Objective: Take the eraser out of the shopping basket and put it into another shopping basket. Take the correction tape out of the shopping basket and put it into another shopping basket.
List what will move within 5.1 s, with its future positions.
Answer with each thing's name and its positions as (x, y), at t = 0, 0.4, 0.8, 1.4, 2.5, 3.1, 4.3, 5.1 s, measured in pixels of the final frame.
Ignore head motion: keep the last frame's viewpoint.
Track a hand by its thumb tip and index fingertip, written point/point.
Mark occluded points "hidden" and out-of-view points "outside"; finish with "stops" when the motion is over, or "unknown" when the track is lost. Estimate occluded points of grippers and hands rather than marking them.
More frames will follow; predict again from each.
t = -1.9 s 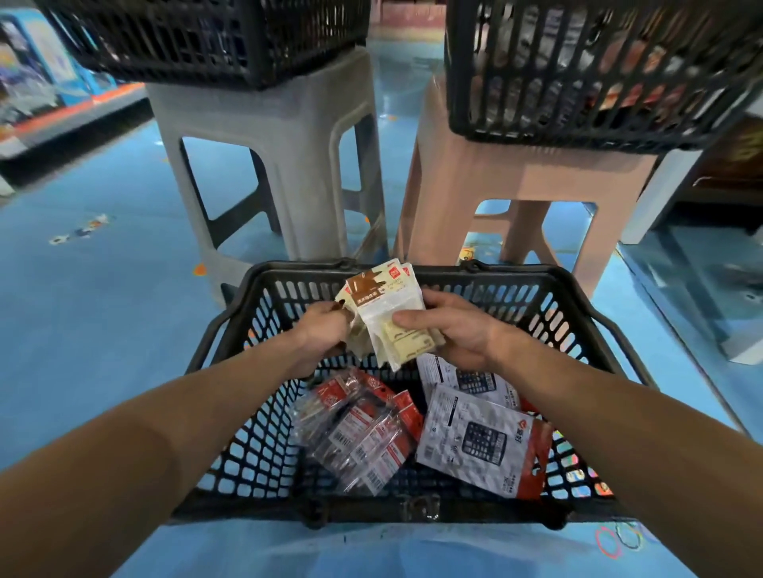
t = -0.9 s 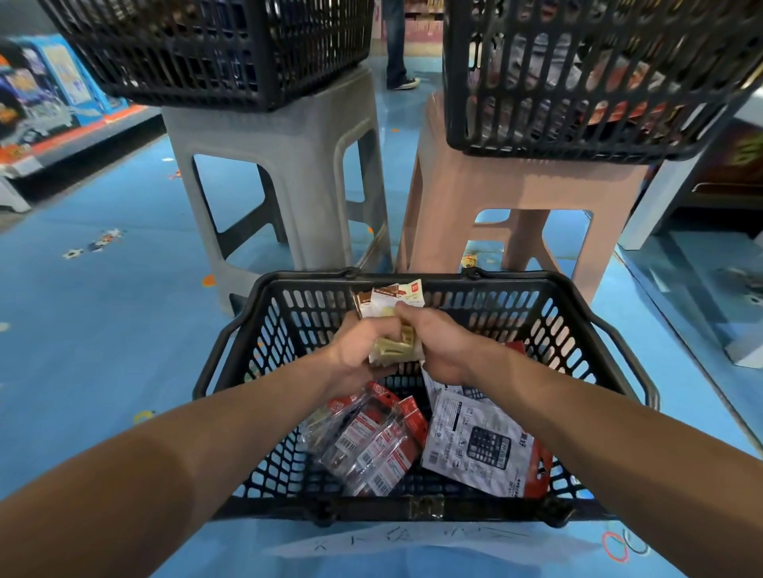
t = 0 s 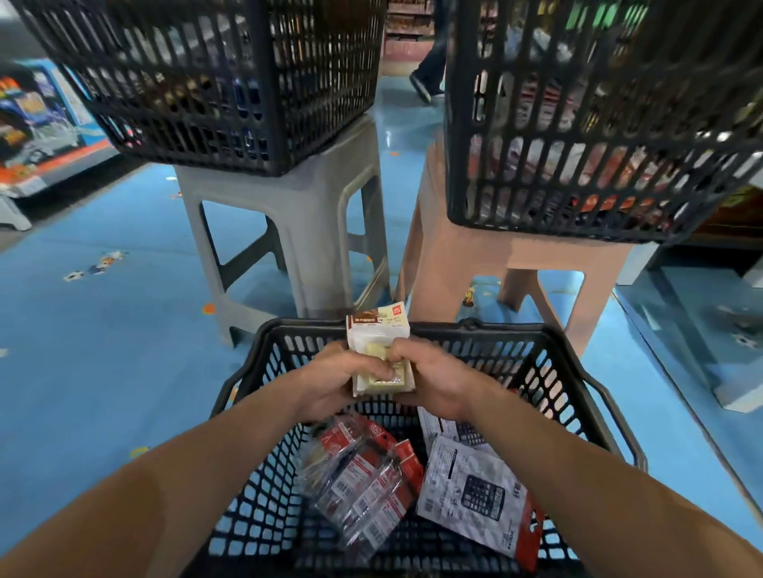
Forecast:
bunch of yellow eraser packs: (380, 350) (361, 225) outside hidden (323, 44) (313, 12) outside hidden
left hand: (393, 385)/(400, 357) (384, 262)/(386, 260) unknown
right hand: (387, 364)/(363, 350) (354, 243)/(350, 254) outside unknown

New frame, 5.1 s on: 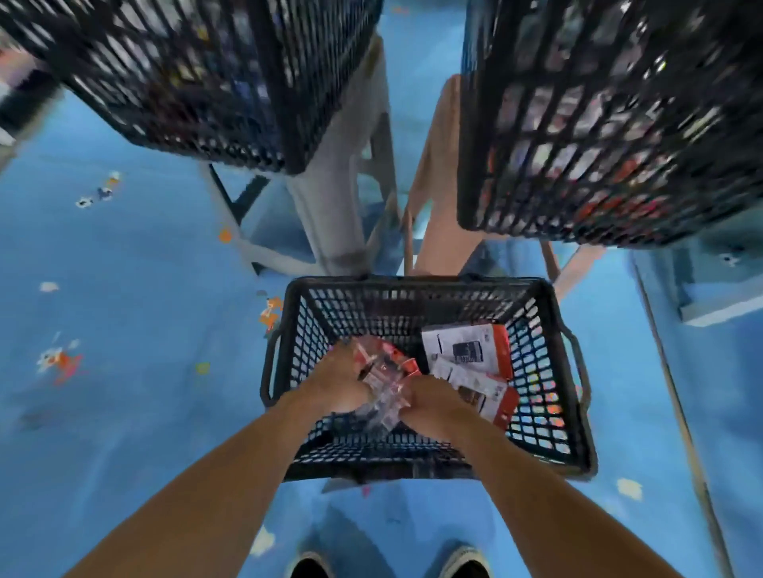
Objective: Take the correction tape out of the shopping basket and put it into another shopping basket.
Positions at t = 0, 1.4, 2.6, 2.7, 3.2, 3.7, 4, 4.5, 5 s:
bunch of red-topped clear correction tape packs: (384, 384) (378, 384) (384, 381) (384, 381) (388, 378) (388, 379) (382, 378) (393, 358) (401, 352)
left hand: (360, 395)/(360, 361) (366, 382)/(357, 366) (367, 382)/(360, 354) (367, 382)/(362, 355) (372, 376)/(373, 346) (376, 376)/(374, 352) (380, 375)/(378, 351) (397, 341)/(394, 340) (415, 388)/(394, 315)
right hand: (408, 418)/(407, 412) (408, 410)/(375, 374) (428, 396)/(408, 372) (430, 397)/(413, 374) (408, 374)/(401, 368) (403, 399)/(399, 381) (387, 395)/(390, 385) (400, 352)/(408, 358) (404, 337)/(406, 343)

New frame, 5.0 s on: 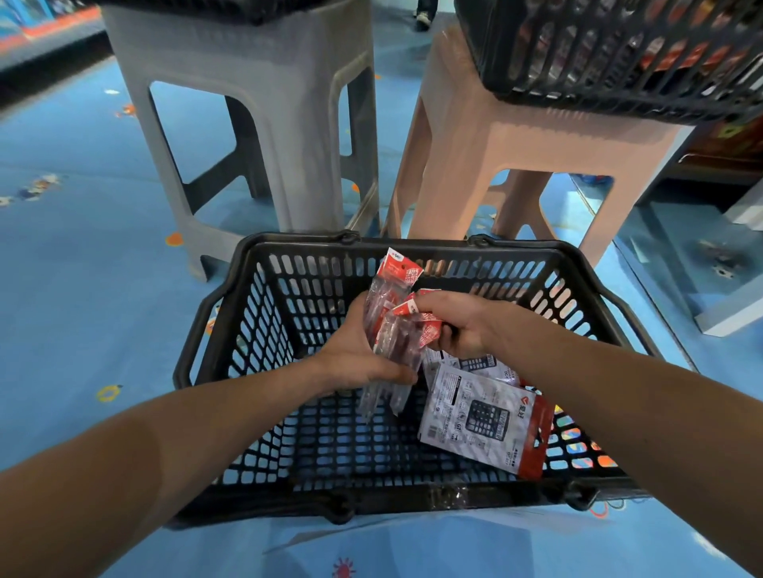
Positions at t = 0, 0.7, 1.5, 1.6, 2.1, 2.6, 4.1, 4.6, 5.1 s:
bunch of red-topped clear correction tape packs: (396, 334) (397, 320) (398, 327) (399, 326) (393, 331) (388, 326) (381, 325) (374, 340) (381, 329)
left hand: (417, 383)/(384, 292) (408, 310)/(413, 309) (391, 311)/(394, 313) (387, 307)/(389, 311) (384, 276)/(412, 319) (386, 283)/(410, 322) (381, 381)/(355, 313) (388, 392)/(379, 355) (377, 381)/(395, 340)
right hand: (399, 315)/(402, 320) (413, 334)/(411, 322) (408, 305)/(404, 304) (412, 298)/(407, 298) (393, 289)/(388, 290) (418, 263)/(409, 278) (377, 375)/(371, 319) (385, 395)/(376, 329) (390, 377)/(363, 349)

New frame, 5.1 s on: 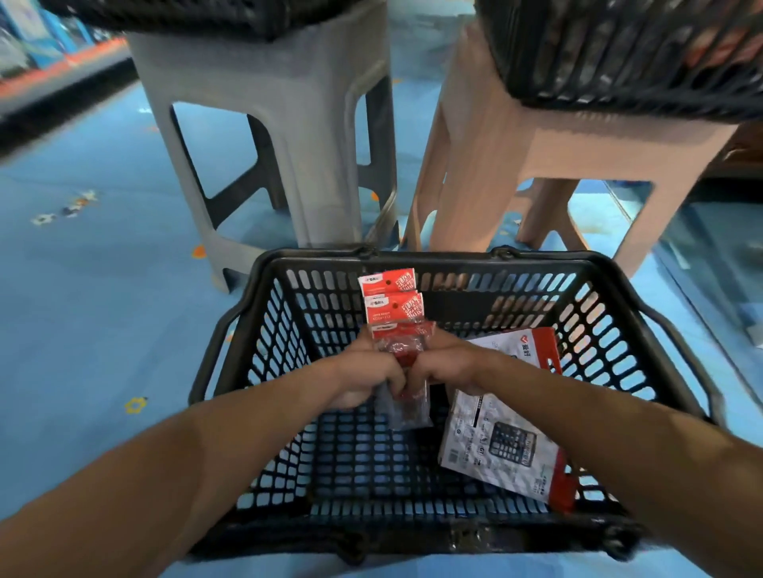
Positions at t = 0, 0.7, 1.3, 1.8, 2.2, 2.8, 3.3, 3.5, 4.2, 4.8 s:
bunch of red-topped clear correction tape packs: (399, 346) (373, 138) hidden hidden outside outside outside outside outside hidden
left hand: (396, 400)/(415, 356) (383, 140)/(415, 141) unknown
right hand: (409, 396)/(380, 367) (361, 134)/(330, 147) unknown

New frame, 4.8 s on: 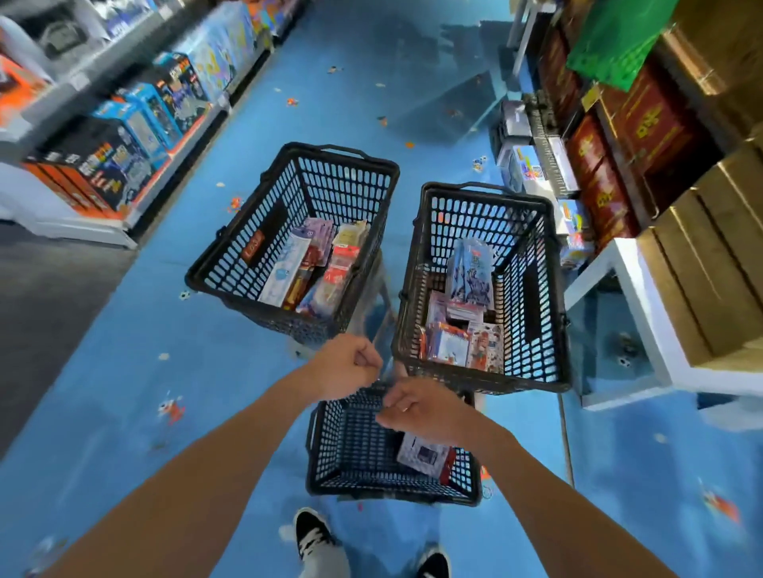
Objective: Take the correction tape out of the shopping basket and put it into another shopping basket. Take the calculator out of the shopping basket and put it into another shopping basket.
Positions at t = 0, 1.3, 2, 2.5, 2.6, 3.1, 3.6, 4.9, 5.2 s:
pair of boxed calculators: (427, 455) (425, 446) (424, 441) (396, 440) (397, 443) (406, 450) (412, 444) (359, 420) (368, 410)
left hand: (371, 373)/(375, 370) (410, 444)/(411, 406) (408, 453)/(413, 418) (389, 451)/(386, 426) (393, 456)/(392, 431) (389, 451)/(399, 443) (389, 445)/(398, 442) (331, 431)/(361, 417) (336, 422)/(360, 414)
right hand: (376, 415)/(388, 412) (424, 462)/(428, 440) (423, 445)/(415, 426) (408, 422)/(413, 433) (402, 422)/(404, 434) (390, 444)/(408, 436) (394, 440)/(421, 418) (376, 429)/(377, 399) (388, 417)/(387, 387)

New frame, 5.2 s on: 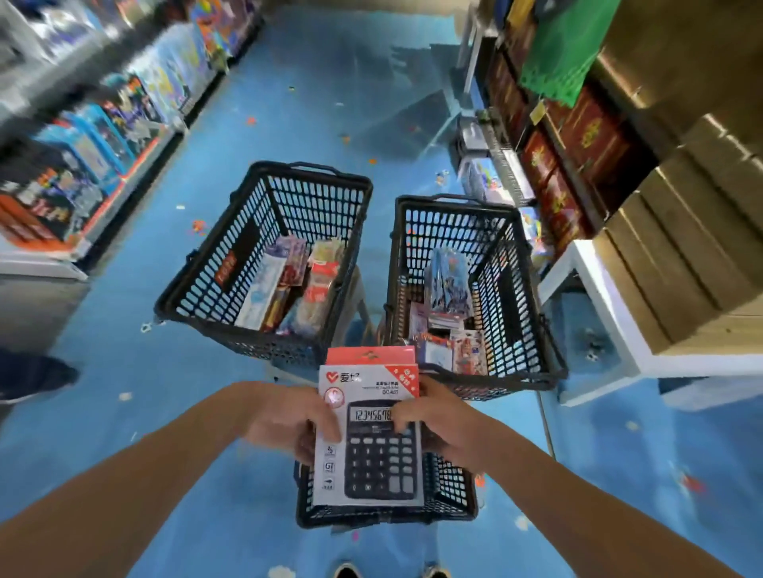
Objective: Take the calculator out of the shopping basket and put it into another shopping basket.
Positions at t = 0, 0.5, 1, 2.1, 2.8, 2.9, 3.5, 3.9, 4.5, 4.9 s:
pair of boxed calculators: (368, 427) (451, 339) (469, 324) (466, 345) (454, 335) stops
left hand: (336, 443)/(360, 432) (418, 351)/(431, 342) (449, 326)/(456, 323) (454, 333)/(453, 330) (305, 219)/(303, 211) (276, 235)/(273, 227) (260, 302)/(262, 300) (267, 303)/(266, 300) (260, 287)/(263, 273) (260, 284)/(267, 273)
right hand: (391, 431)/(384, 400) (488, 347)/(467, 323) (486, 321)/(480, 315) (478, 343)/(480, 336) (341, 224)/(346, 231) (308, 237)/(311, 238) (261, 289)/(261, 292) (261, 293)/(267, 295) (262, 278)/(259, 279) (252, 277)/(256, 281)

